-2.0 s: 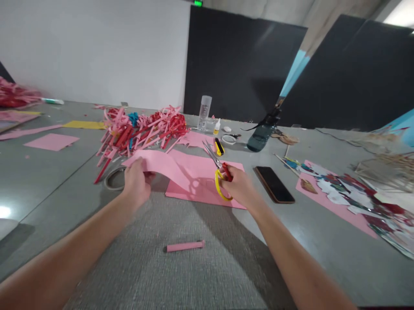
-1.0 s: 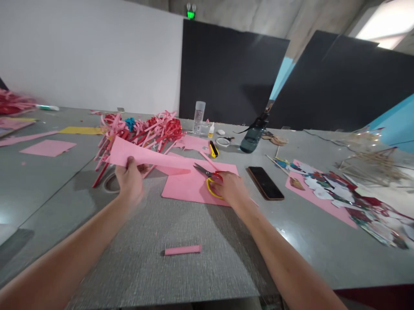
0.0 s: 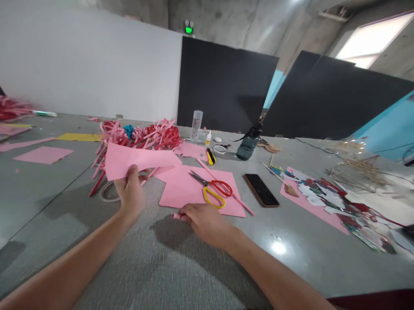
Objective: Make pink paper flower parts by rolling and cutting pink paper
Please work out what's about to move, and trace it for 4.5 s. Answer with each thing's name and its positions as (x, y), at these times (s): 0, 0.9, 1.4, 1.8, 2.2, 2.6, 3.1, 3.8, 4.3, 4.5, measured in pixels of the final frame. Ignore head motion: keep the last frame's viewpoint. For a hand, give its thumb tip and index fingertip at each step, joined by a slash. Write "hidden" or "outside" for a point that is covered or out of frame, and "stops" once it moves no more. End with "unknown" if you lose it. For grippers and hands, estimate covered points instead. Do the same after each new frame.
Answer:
wide pink paper strip: (141, 159) (152, 164) (177, 176) (180, 241) (186, 249) (193, 252) (193, 253) (190, 254) stops
short pink paper roll: (181, 216) (196, 196) (205, 191) (213, 187) (189, 194) stops
left hand: (138, 166)/(137, 162) (151, 171)/(151, 172) (162, 174)/(158, 174) (182, 193)/(181, 196) (187, 195)/(189, 192) (188, 196)/(190, 195) (186, 195)/(190, 195) (184, 195)/(188, 195) stops
right hand: (183, 217)/(179, 218) (203, 204)/(191, 190) (224, 176)/(221, 173) (220, 174)/(215, 177) (194, 194)/(197, 196) (195, 199)/(194, 197) (196, 199)/(192, 198) (206, 189)/(202, 189) (236, 188)/(230, 187) (236, 191)/(227, 189)

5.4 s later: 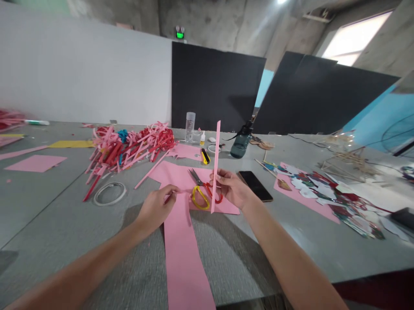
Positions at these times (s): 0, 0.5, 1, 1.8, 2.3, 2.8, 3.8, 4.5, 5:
long thin pink paper stick: (215, 167) (198, 181) (181, 199) (187, 206) (194, 211) (195, 214) (213, 181) stops
left hand: (175, 194)/(181, 192) (175, 196)/(181, 192) (170, 180)/(173, 187) (172, 183)/(176, 188) (169, 181)/(176, 188) (168, 181)/(175, 189) (174, 197)/(177, 198) (178, 196)/(178, 198) (178, 197)/(180, 196)
right hand: (215, 177)/(215, 175) (199, 189)/(198, 187) (189, 215)/(188, 207) (182, 208)/(188, 211) (182, 207)/(191, 212) (183, 209)/(192, 211) (214, 171)/(216, 179) (215, 176)/(215, 179) (217, 175)/(220, 177)

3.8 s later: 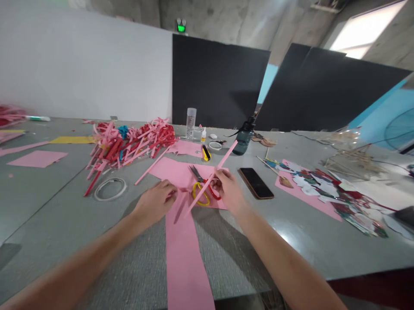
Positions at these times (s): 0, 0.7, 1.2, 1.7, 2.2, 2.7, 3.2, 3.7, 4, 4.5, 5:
wide pink paper strip: (185, 252) (186, 254) (185, 254) (185, 254) (185, 255) (184, 254) (186, 253) (195, 252) (205, 252) (153, 222) (173, 244)
long thin pink paper stick: (212, 177) (214, 177) (213, 177) (215, 179) (216, 178) (216, 179) (215, 178) (212, 178) (210, 178) (203, 185) (210, 190)
left hand: (173, 193)/(177, 194) (178, 192)/(178, 194) (178, 193)/(180, 192) (181, 194)/(181, 197) (179, 199)/(181, 197) (175, 198)/(179, 197) (176, 196)/(179, 195) (174, 193)/(179, 189) (175, 190)/(180, 187) (172, 189)/(177, 184) (175, 193)/(183, 191)
right hand: (215, 167)/(217, 176) (215, 173)/(215, 176) (217, 171)/(221, 174) (217, 174)/(221, 177) (216, 173)/(220, 175) (213, 174)/(216, 175) (212, 174)/(214, 177) (213, 174)/(214, 177) (212, 172)/(209, 179) (196, 186)/(196, 189) (189, 192)/(186, 189)

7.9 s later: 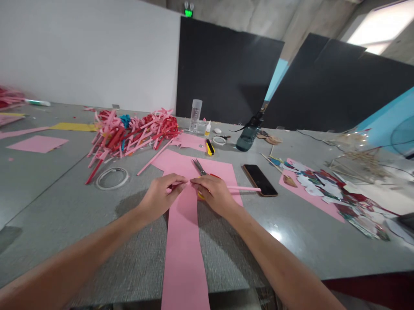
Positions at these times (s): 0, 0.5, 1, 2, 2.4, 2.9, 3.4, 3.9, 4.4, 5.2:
wide pink paper strip: (184, 247) (184, 248) (193, 249) (188, 250) (187, 250) (190, 250) (191, 250) (190, 250) (187, 250) (191, 250)

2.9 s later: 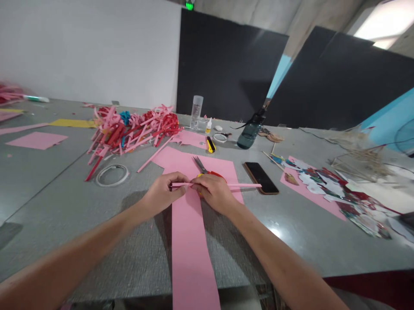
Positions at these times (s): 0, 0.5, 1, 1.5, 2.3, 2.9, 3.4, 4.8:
left hand: (186, 186)/(189, 183) (189, 184)/(190, 182) (187, 185)/(189, 182) (185, 185)/(190, 184) (184, 186)/(188, 185) (185, 186)/(189, 184) (187, 184)/(191, 182) (184, 190)/(184, 194)

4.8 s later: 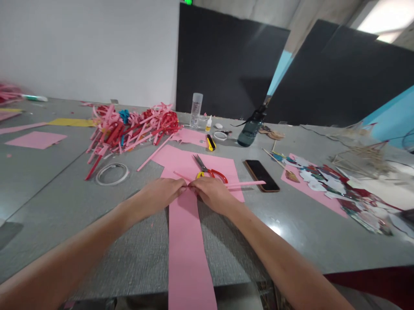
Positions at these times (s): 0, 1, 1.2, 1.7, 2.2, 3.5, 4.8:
left hand: (184, 188)/(184, 192) (185, 191)/(183, 196) (185, 192)/(184, 196) (185, 192)/(183, 198) (184, 187)/(179, 193) (181, 185)/(183, 183) (185, 187)/(188, 187)

